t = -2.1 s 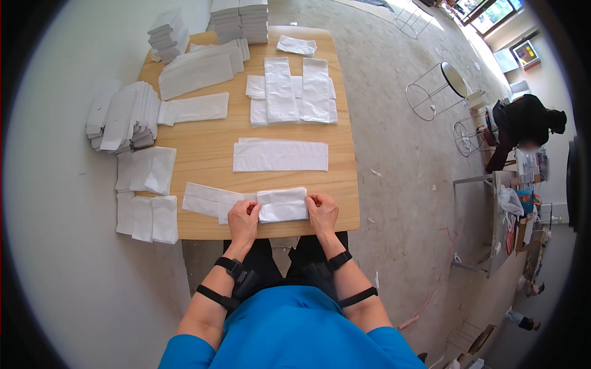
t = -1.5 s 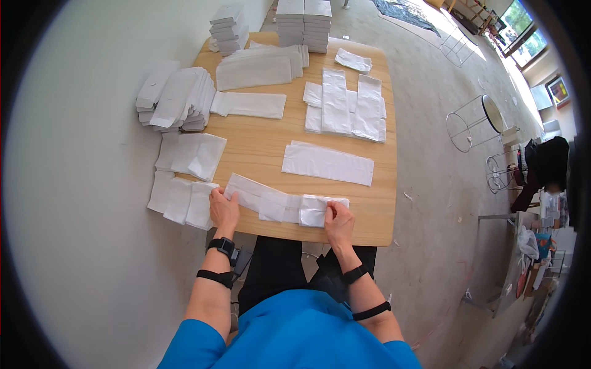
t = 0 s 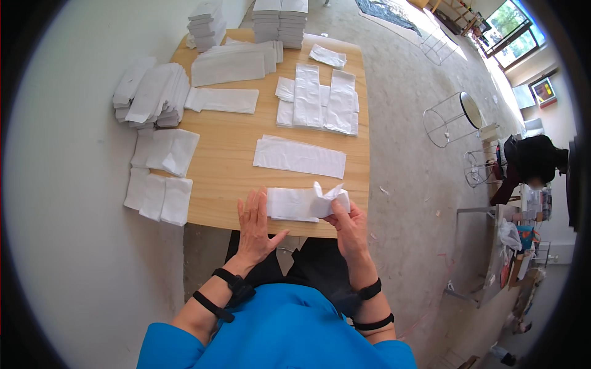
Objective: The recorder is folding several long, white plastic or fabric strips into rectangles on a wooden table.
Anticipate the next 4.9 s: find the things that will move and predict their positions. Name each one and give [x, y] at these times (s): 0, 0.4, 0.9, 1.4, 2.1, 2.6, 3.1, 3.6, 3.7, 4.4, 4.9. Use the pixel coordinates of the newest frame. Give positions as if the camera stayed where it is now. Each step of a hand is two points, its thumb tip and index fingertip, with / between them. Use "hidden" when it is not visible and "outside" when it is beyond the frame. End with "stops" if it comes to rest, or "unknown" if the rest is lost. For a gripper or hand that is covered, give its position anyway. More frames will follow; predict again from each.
long white strip: [309, 201] [287, 193] [310, 198] [309, 207] [317, 211] [330, 210] [352, 223] [310, 219] [309, 219] [310, 214] [315, 209]
left hand: [284, 232]/[264, 194] [274, 212]/[240, 188] [259, 209]/[232, 189] [292, 217]/[299, 206] [284, 220]/[279, 223] [260, 219]/[258, 209] [287, 215]/[278, 193] [283, 228]/[285, 222] [279, 226]/[282, 219] [271, 205]/[270, 209] [275, 203]/[269, 207]
right hand: [338, 201]/[329, 197] [314, 192]/[304, 187] [346, 198]/[337, 194] [357, 207]/[344, 192] [353, 218]/[352, 214] [361, 220]/[359, 214] [370, 231]/[364, 210] [347, 224]/[347, 214] [345, 223]/[345, 213] [351, 214]/[350, 214] [355, 208]/[354, 209]

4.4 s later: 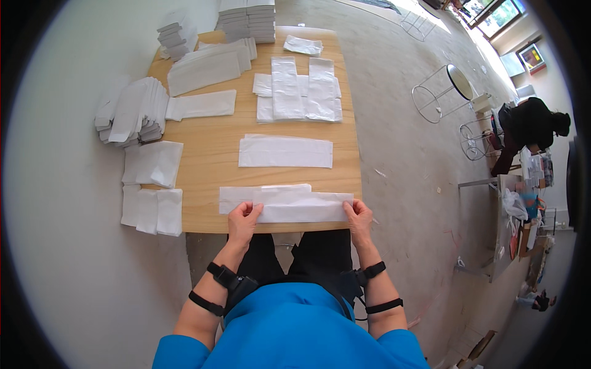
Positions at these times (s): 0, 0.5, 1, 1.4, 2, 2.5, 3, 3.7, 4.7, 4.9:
long white strip: [303, 208] [304, 198] [305, 197] [303, 194] [295, 201] stops
long white strip with seam: [237, 196] [237, 196] [237, 196] [237, 196] [237, 196] [237, 196] [242, 200] [243, 200] [285, 201] [285, 200]
left hand: [261, 204]/[261, 207] [266, 201]/[261, 206] [266, 203]/[259, 207] [257, 204]/[252, 207] [223, 204]/[209, 203] [223, 201]/[217, 207] [225, 204]/[221, 207] [232, 203]/[227, 192] [267, 210]/[268, 202] [262, 209]/[264, 201]
right hand: [345, 202]/[344, 202] [348, 196]/[348, 196] [349, 195]/[349, 195] [359, 193]/[365, 191] [269, 203]/[271, 195] [270, 204]/[273, 198] [270, 200]/[270, 194] [267, 210]/[264, 193] [305, 193]/[306, 195] [305, 193]/[306, 195]

